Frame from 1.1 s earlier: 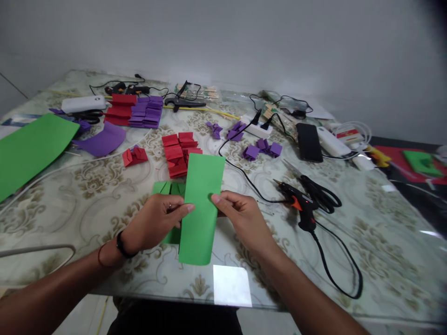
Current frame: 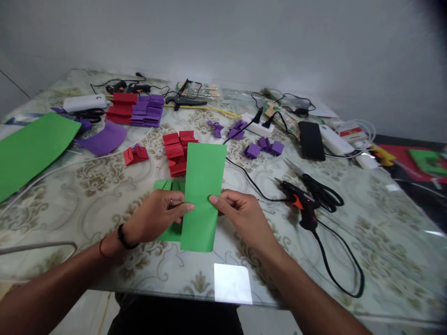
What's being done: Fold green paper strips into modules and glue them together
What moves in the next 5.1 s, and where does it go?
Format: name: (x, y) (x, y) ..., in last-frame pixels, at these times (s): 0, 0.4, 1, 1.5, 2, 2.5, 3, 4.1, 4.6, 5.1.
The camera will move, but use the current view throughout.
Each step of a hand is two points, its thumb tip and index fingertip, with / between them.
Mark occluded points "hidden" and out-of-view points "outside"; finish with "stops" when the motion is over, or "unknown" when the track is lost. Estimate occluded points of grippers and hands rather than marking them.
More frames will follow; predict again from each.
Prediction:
folded green paper sheet: (202, 197) (201, 190) (201, 182) (204, 177) (198, 169) (196, 168) (195, 164) (204, 176) (202, 187) (202, 198)
right hand: (208, 196)/(215, 212) (205, 199)/(211, 212) (205, 200)/(212, 213) (206, 197)/(215, 210) (203, 201)/(212, 214) (202, 203)/(215, 215) (200, 206)/(210, 210) (208, 196)/(215, 211) (203, 200)/(210, 215) (203, 200)/(209, 213)

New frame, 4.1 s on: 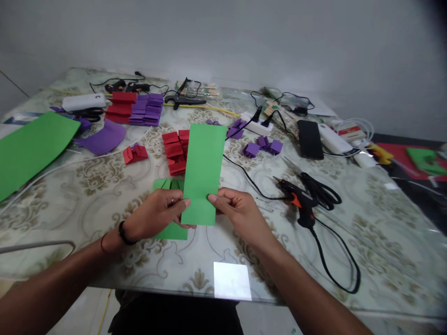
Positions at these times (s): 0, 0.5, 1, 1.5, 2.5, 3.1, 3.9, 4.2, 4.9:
folded green paper sheet: (203, 175) (201, 185) (201, 196) (197, 206) (198, 215) (198, 220) (198, 231) (198, 234) (201, 227)
right hand: (207, 195)/(214, 209) (202, 198)/(209, 214) (202, 198)/(208, 212) (201, 198)/(212, 215) (206, 195)/(212, 207) (206, 197)/(212, 207) (212, 191)/(217, 200) (216, 188)/(221, 198) (209, 192)/(211, 198)

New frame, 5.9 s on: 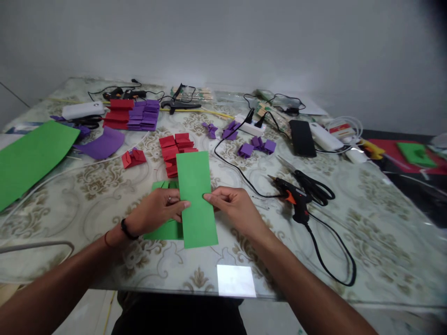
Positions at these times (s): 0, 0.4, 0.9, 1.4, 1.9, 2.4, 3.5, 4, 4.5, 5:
folded green paper sheet: (197, 199) (196, 193) (198, 195) (200, 204) (199, 212) (199, 222) (197, 193) (194, 184) (191, 178) (187, 178)
left hand: (194, 207)/(180, 213) (193, 210)/(174, 213) (197, 210)/(180, 218) (196, 214)/(176, 221) (197, 229)/(175, 232) (197, 239)/(173, 249) (193, 205)/(173, 215) (195, 208)/(183, 214) (192, 201)/(181, 210) (188, 191)/(182, 193)
right hand: (200, 196)/(207, 205) (202, 195)/(206, 198) (207, 190)/(209, 194) (210, 190)/(213, 192) (214, 186)/(214, 188) (217, 184)/(218, 187) (208, 191)/(211, 195) (205, 192)/(208, 197) (202, 197)/(207, 205) (202, 198)/(207, 207)

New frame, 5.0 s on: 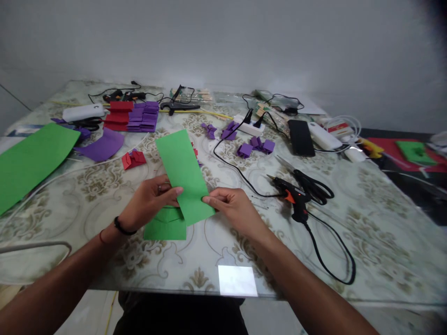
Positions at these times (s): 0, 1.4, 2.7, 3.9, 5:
folded green paper sheet: (186, 179) (189, 221) (178, 222) (201, 214) (180, 211)
left hand: (187, 191)/(181, 193) (178, 207)/(176, 215) (173, 207)/(170, 215) (168, 201)/(164, 208) (168, 196)/(166, 202)
right hand: (201, 198)/(206, 207) (211, 213)/(213, 221) (234, 191)/(234, 196) (211, 201)/(213, 208) (219, 204)/(218, 208)

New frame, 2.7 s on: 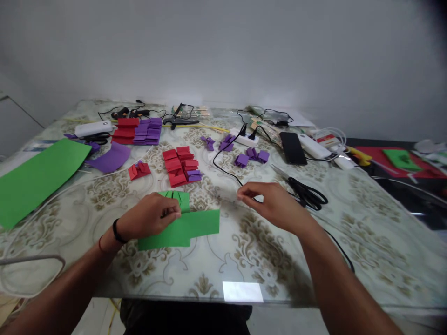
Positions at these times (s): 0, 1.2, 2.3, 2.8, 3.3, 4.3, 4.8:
folded green paper sheet: (183, 228) (204, 220) (185, 217) (193, 220) (190, 224) (201, 202) (200, 201)
left hand: (178, 214)/(175, 222) (174, 208)/(170, 215) (174, 203)/(172, 209) (183, 206)/(182, 212) (191, 212)/(193, 216) (179, 194)/(180, 193) (173, 190)/(175, 191)
right hand: (234, 198)/(234, 203) (213, 208)/(215, 215) (221, 210)/(220, 213) (211, 200)/(207, 200) (200, 215)/(197, 218) (223, 186)/(225, 191) (226, 186)/(226, 188)

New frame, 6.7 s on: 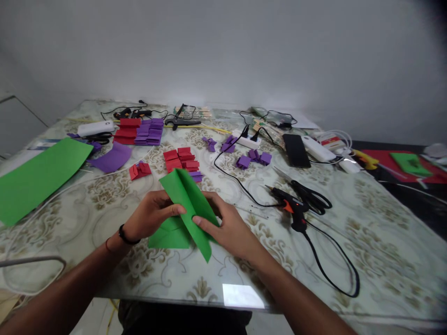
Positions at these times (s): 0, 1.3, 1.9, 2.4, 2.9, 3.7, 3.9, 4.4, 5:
folded green paper sheet: (190, 209) (191, 206) (190, 209) (193, 214) (194, 193) (198, 197) (200, 200) (199, 210) (201, 216)
left hand: (190, 209)/(186, 210) (182, 202)/(182, 207) (183, 198)/(187, 195) (184, 204)/(189, 194) (165, 190)/(185, 194) (189, 203)/(183, 202) (191, 208)/(187, 212) (190, 207)/(179, 214) (190, 210)/(170, 221)
right hand: (193, 217)/(193, 197) (233, 177)/(228, 188) (213, 209)/(197, 205) (206, 223)/(198, 214) (211, 199)/(210, 218) (202, 205)/(197, 198) (204, 201)/(198, 200) (199, 206)/(196, 207) (201, 205)/(202, 208)

